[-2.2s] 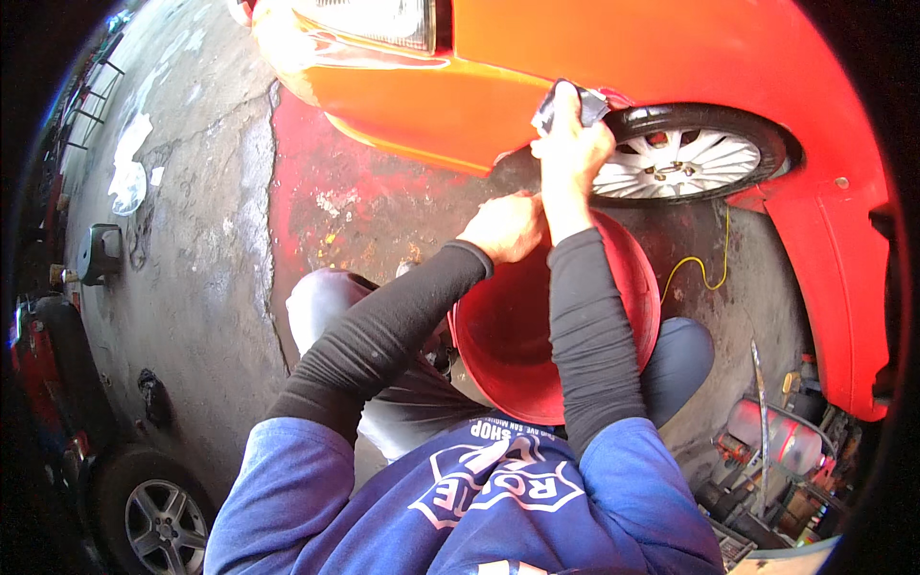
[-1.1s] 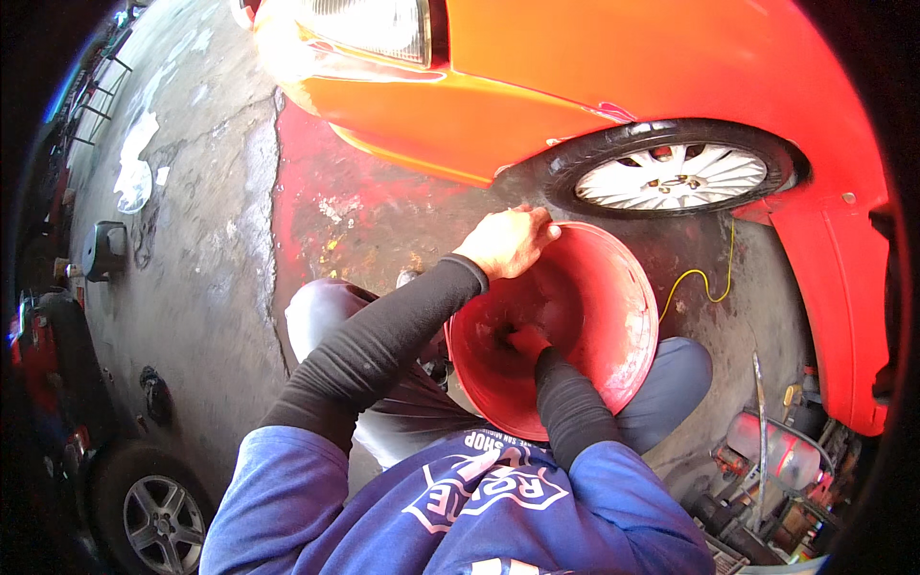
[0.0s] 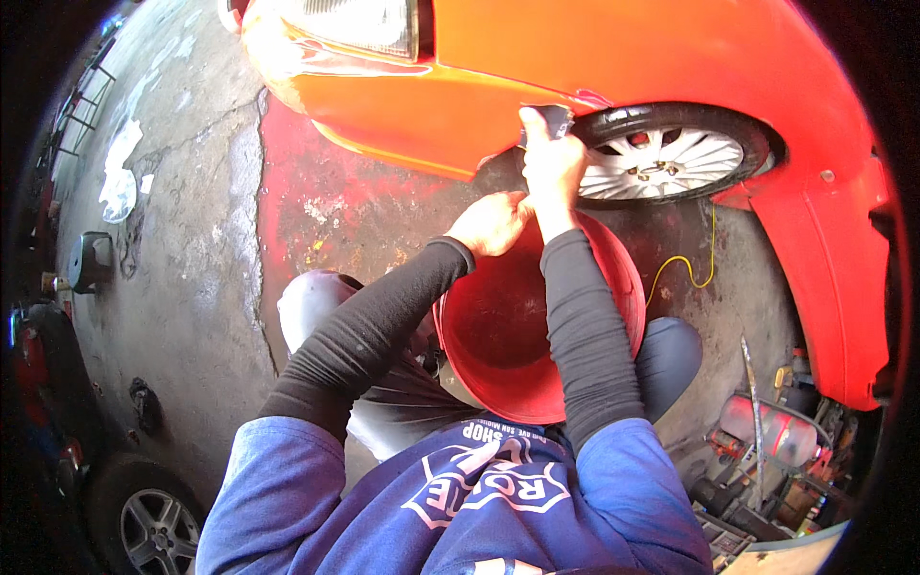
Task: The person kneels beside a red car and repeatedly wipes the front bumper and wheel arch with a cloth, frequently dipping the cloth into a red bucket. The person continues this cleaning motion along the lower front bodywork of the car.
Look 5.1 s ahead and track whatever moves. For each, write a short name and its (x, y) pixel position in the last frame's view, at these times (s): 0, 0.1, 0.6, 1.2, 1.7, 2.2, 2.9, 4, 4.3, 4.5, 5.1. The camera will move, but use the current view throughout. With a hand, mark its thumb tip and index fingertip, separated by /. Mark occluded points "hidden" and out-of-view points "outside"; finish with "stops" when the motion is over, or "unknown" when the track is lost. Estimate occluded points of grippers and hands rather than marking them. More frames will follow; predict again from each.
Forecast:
dark folded cloth: (548, 121) (551, 114) (511, 139) (519, 132) (560, 112) (557, 100) (574, 112) (523, 126) (496, 148) (579, 172) (513, 248)
right hand: (533, 104)/(543, 144) (536, 102)/(543, 141) (497, 135)/(520, 155) (510, 125)/(534, 147) (537, 103)/(540, 144) (548, 98)/(555, 134) (550, 108)/(545, 139) (513, 122)/(537, 149) (490, 142)/(516, 160) (558, 174)/(560, 186) (509, 254)/(515, 255)

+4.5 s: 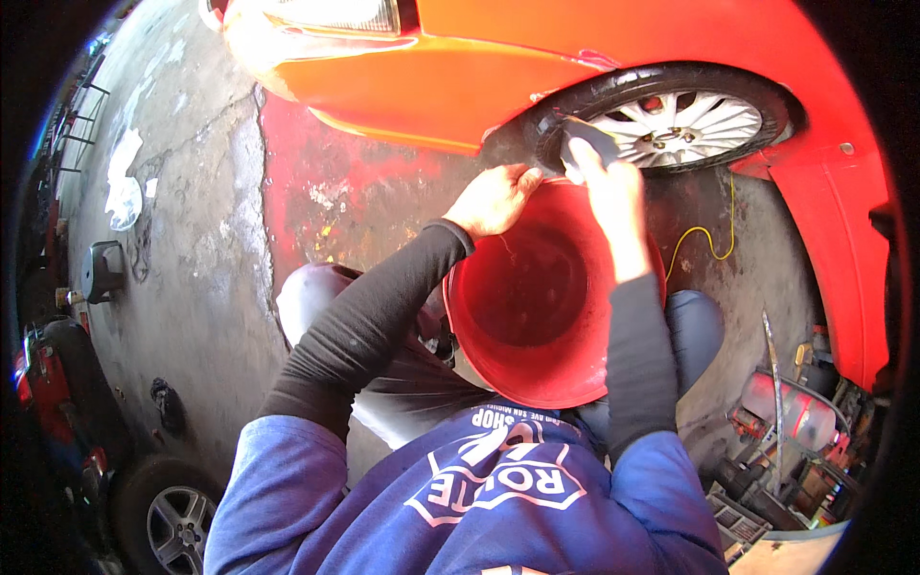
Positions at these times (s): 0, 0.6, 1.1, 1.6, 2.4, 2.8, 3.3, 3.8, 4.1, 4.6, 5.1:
dark folded cloth: (589, 141) (526, 223) hidden hidden (562, 107) (552, 108) (536, 118) (562, 118) (553, 105) (576, 84) (604, 95)
right hand: (567, 144)/(571, 156) (521, 229)/(528, 230) (518, 300)/(517, 289) (564, 194)/(565, 197) (528, 96)/(549, 104) (523, 101)/(543, 109) (509, 117)/(536, 128) (553, 116)/(559, 118) (530, 98)/(543, 105) (542, 82)/(549, 103) (572, 87)/(584, 91)

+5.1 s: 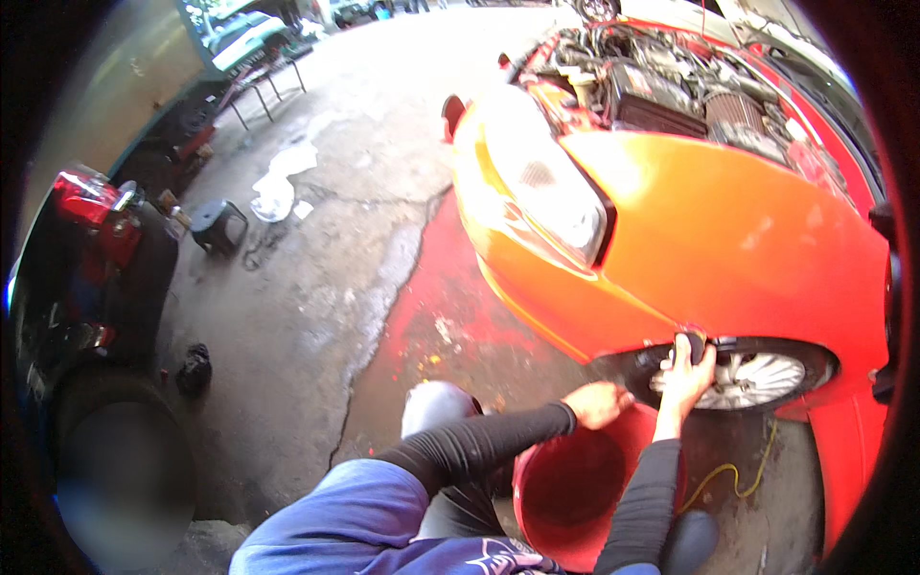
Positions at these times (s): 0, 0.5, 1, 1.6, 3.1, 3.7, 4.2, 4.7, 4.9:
dark folded cloth: (691, 346) (643, 344) (656, 341) (642, 334) (640, 325) (649, 338) (670, 342) (645, 329) (665, 334)
right hand: (673, 336)/(680, 340) (655, 329)/(656, 333) (652, 324)/(650, 328) (643, 329)/(648, 333) (640, 319)/(643, 327) (657, 326)/(662, 336) (662, 333)/(669, 338) (633, 323)/(642, 328) (655, 321)/(655, 327)

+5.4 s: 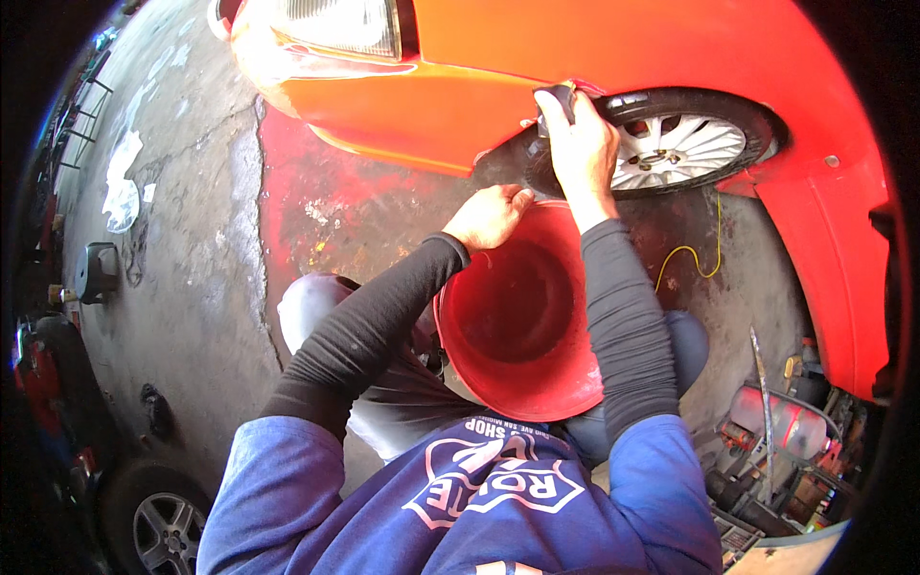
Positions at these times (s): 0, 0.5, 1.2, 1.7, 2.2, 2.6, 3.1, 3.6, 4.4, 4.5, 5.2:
dark folded cloth: (555, 103) (532, 114) (535, 130) (520, 267) (520, 269) (552, 132) (574, 99) (528, 131) (518, 269) (506, 285) (579, 114)
right hand: (534, 90)/(542, 102) (521, 103)/(534, 105) (523, 111)/(532, 116) (518, 271)/(520, 265) (517, 272)/(516, 272) (516, 115)/(528, 132) (546, 89)/(550, 105) (506, 128)/(529, 153) (514, 280)/(512, 268) (503, 298)/(503, 284) (561, 96)/(567, 107)

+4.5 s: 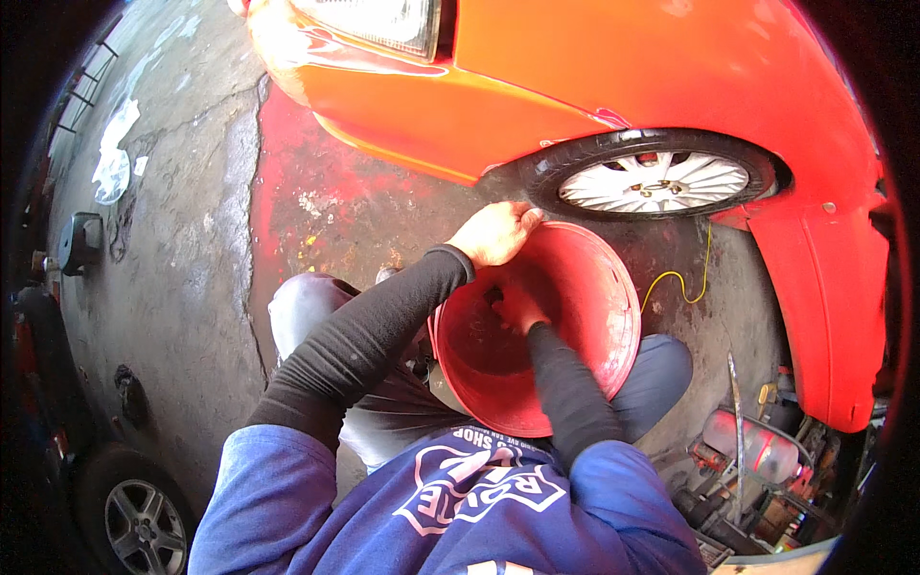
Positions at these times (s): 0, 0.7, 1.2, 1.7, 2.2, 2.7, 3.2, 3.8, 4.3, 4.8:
dark folded cloth: (494, 296) (597, 140) (593, 139) (558, 148) (577, 140) (570, 143) (531, 153) (592, 215) (595, 183) (596, 149)
right hand: (491, 308)/(491, 294) (583, 120)/(585, 131) (570, 121)/(577, 129) (543, 128)/(546, 132) (550, 130)/(551, 141) (547, 125)/(554, 141) (514, 154)/(527, 159) (581, 202)/(567, 205) (502, 322)/(499, 306) (569, 125)/(566, 149)

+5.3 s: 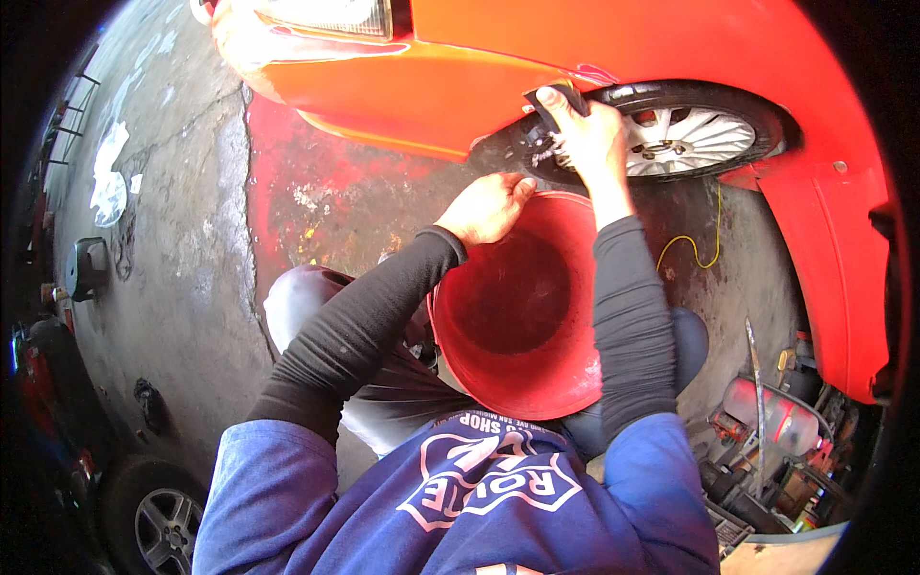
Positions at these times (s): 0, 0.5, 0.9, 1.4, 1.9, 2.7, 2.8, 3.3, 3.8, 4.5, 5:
dark folded cloth: (556, 102) (562, 141) (521, 211) (513, 179) (502, 144) (515, 55) (507, 88) (497, 83) (490, 83) (516, 42) (524, 53)
left hand: (533, 183)/(521, 195) (545, 182)/(539, 160) (527, 227)/(531, 219) (488, 270)/(493, 259) (513, 151)/(512, 126) (499, 74)/(504, 69) (505, 89)/(510, 91) (502, 87)/(500, 82) (481, 91)/(488, 85) (499, 54)/(502, 53) (502, 62)/(509, 59)
right hand: (534, 87)/(563, 126) (556, 143)/(572, 168) (533, 279)/(544, 253) (543, 225)/(564, 195) (649, 184)/(649, 176) (619, 208)/(623, 194) (614, 205)/(620, 191) (572, 223)/(586, 205) (594, 236)/(605, 221) (593, 237)/(604, 220) (584, 231)/(596, 214)

